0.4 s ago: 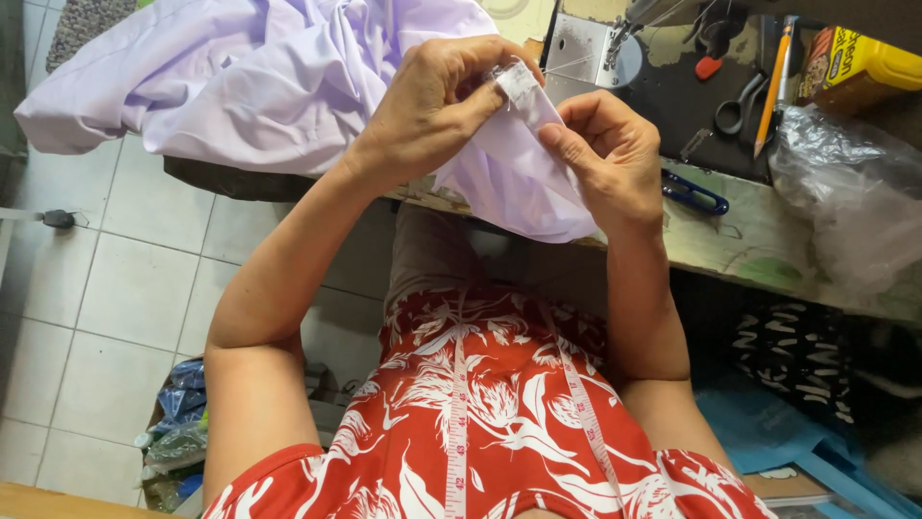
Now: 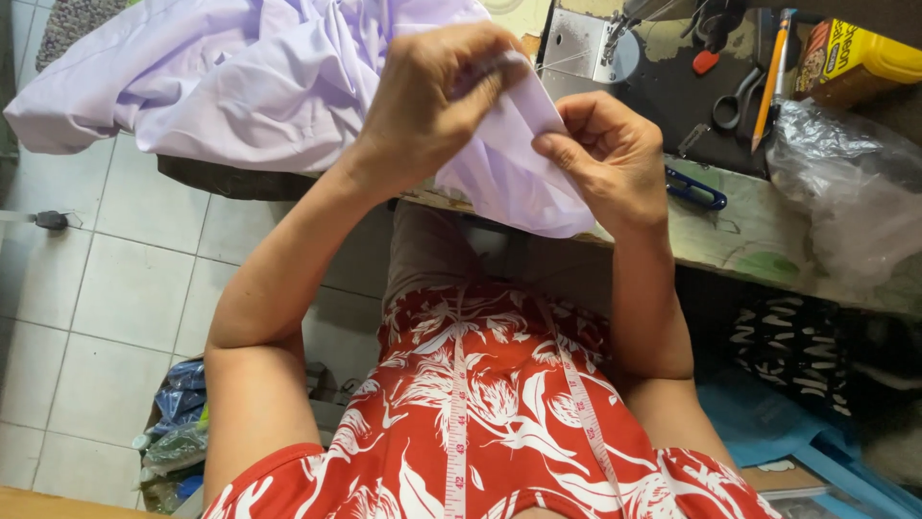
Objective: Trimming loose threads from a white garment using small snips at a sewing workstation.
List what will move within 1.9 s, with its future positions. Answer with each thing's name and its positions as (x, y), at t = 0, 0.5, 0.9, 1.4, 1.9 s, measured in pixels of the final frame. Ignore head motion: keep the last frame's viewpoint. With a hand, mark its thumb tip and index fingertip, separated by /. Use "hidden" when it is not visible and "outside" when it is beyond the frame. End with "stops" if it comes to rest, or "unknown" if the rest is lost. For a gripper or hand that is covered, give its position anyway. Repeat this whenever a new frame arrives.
pale lavender-white garment: (303, 89) (368, 89) (330, 73) (407, 95) (428, 113)
left hand: (519, 68)/(527, 70) outside/(412, 12) unknown
right hand: (536, 142)/(545, 121) (526, 161)/(523, 128) (495, 206)/(503, 187) (645, 170)/(639, 165) (629, 135)/(610, 132)

